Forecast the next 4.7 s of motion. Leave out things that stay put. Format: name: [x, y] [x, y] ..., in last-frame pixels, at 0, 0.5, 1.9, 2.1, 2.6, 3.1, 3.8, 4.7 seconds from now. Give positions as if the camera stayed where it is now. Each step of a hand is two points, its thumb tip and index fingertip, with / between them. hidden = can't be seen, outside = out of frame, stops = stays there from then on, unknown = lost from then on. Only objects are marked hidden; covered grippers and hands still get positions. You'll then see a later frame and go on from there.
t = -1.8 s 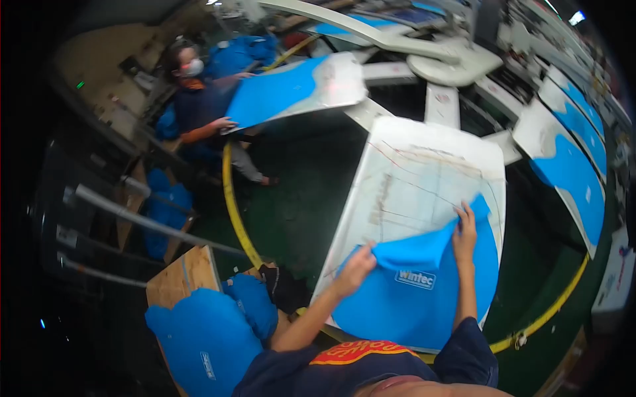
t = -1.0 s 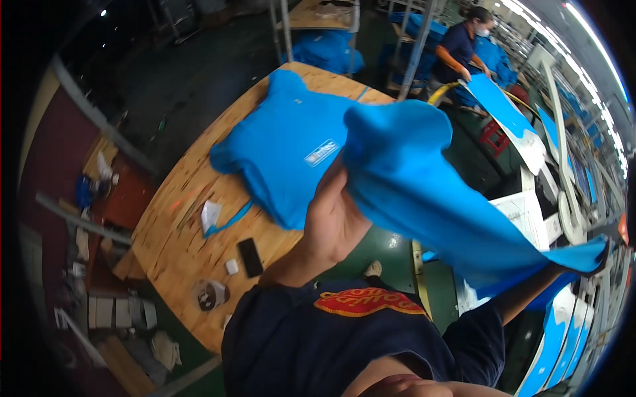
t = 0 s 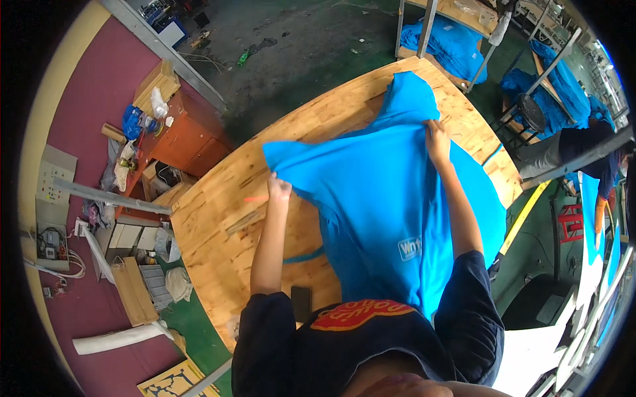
blue fabric panel with Wintec logo: [388, 203] [383, 208] [418, 222] [423, 225] [422, 227] [421, 230] [419, 205] [434, 236]
left hand: [271, 169]/[281, 160] [282, 165]/[282, 160] [383, 292]/[388, 285] [366, 315]/[370, 312] [370, 312]/[371, 307] [366, 323]/[372, 317] [462, 233]/[467, 232] [483, 204]/[489, 203]
right hand: [429, 128]/[425, 122] [425, 123]/[424, 114] [495, 222]/[496, 217] [496, 226]/[498, 222] [496, 248]/[496, 250] [505, 247]/[505, 249] [497, 253]/[497, 254] [488, 262]/[489, 261]

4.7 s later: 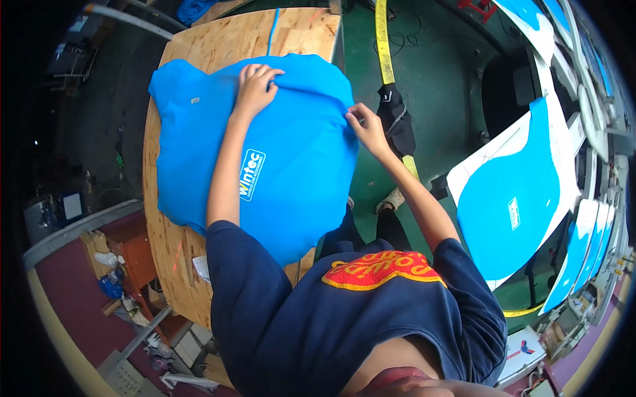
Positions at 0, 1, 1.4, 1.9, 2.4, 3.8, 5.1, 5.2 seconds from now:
blue fabric panel with Wintec logo: [258, 159] [261, 153] [253, 152] [260, 147] [263, 144] [263, 144] hidden hidden
blue fabric panel with Wintec logo: [509, 203] [509, 203] [509, 203] [509, 203] [509, 203] [564, 260] [140, 242] [146, 226]
left hand: [273, 83]/[280, 74] [272, 79]/[276, 69] [273, 73]/[281, 60] [287, 84]/[278, 64] [394, 163]/[398, 146] [524, 274]/[520, 261] [131, 271]/[128, 250] [133, 260]/[131, 240]
right hand: [347, 116]/[350, 113] [358, 158]/[357, 158] [311, 96]/[311, 76] [304, 108]/[300, 86] [441, 183]/[449, 163] [530, 256]/[537, 252] [154, 78]/[140, 81] [164, 83]/[152, 84]

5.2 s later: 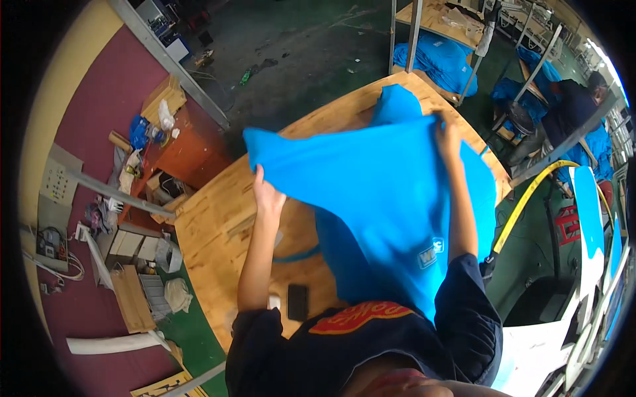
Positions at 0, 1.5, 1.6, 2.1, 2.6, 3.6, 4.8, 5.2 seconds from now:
blue fabric panel with Wintec logo: [393, 194] [392, 222] [394, 223] [403, 224] [426, 228] [430, 222] stops
left hand: [257, 166]/[275, 154] [384, 277]/[390, 272] [384, 277]/[388, 273] [362, 293]/[361, 292] [465, 215]/[465, 215] [452, 276]/[467, 263] [413, 336]/[414, 332] [545, 311]/[530, 317]
right hand: [444, 125]/[440, 114] [407, 293]/[410, 289] [409, 292]/[412, 290] [386, 307]/[392, 303] [483, 242]/[485, 240] [492, 229]/[496, 228] [496, 358]/[505, 352] [493, 374]/[504, 375]

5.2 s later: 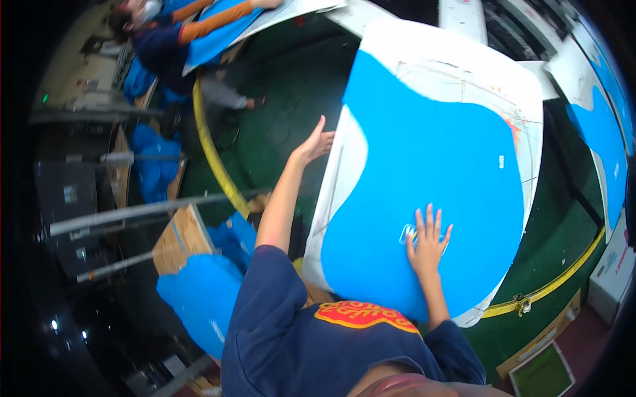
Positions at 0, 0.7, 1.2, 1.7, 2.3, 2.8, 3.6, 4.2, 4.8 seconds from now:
blue fabric panel with Wintec logo: [422, 203] [430, 247] [390, 357] outside [189, 370] [219, 324] [218, 331] stops
left hand: [322, 119]/[343, 135] [390, 220]/[400, 198] outside/[325, 396] outside [197, 395]/[192, 387] [219, 356]/[219, 349] [251, 358]/[242, 355] [258, 365]/[256, 365] [272, 363]/[266, 363]
right hand: [411, 234]/[423, 211] [481, 187]/[486, 168] [544, 327]/[557, 317] unknown

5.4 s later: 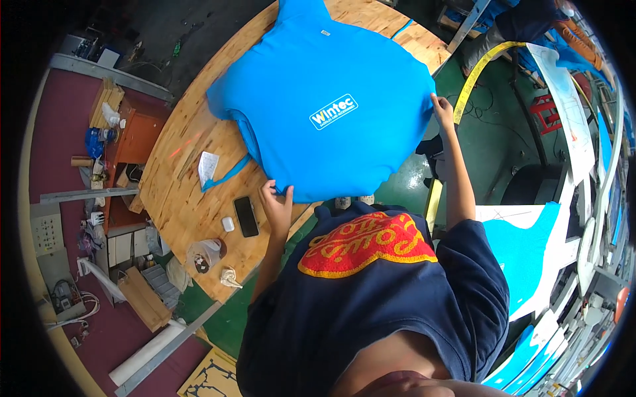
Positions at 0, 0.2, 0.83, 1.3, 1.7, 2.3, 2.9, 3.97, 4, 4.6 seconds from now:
blue fabric panel with Wintec logo: [326, 104] [326, 105] [343, 98] [343, 98] [343, 98] [343, 98] [343, 98] hidden hidden hidden
blue fabric panel with Wintec logo: [517, 258] [517, 258] [517, 258] [517, 258] [517, 258] [517, 258] [531, 296] [350, 175] [351, 144] [305, 85]
left hand: [292, 188]/[279, 182] [290, 187]/[282, 185] [273, 190]/[269, 193] [264, 187]/[254, 185] [368, 220]/[370, 214] [544, 198]/[532, 203] [535, 274]/[521, 265] [107, 241]/[93, 241] [98, 226]/[84, 221] [180, 98]/[189, 84]
right hand: [430, 96]/[432, 102] [432, 93]/[434, 96] [411, 195]/[410, 185] [460, 231]/[460, 225] [498, 274]/[500, 269] [496, 282]/[507, 282] [529, 293]/[537, 290] unknown

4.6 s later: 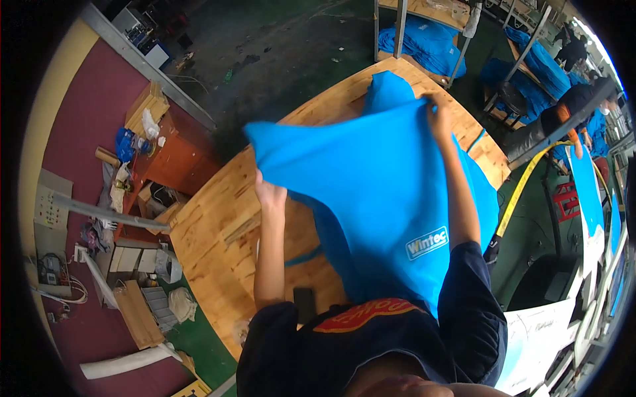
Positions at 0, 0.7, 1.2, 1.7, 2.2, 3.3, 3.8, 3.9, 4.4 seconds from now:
blue fabric panel with Wintec logo: [388, 189] [386, 188] [401, 211] [407, 218] [417, 223] [418, 224] [429, 217] [429, 217] [419, 215]
left hand: [257, 167]/[270, 153] [269, 183]/[269, 177] [403, 294]/[406, 281] [398, 295]/[397, 291] [385, 309]/[384, 304] [398, 308]/[402, 304] [463, 168]/[466, 166] [463, 164]/[466, 161] [422, 245]/[429, 227]
right hand: [432, 106]/[427, 98] [414, 122]/[413, 115] [473, 216]/[480, 217] [496, 199]/[500, 198] [491, 210]/[494, 214] [493, 235]/[492, 236] [490, 230]/[489, 233] [491, 231]/[491, 234] [490, 230]/[497, 223]

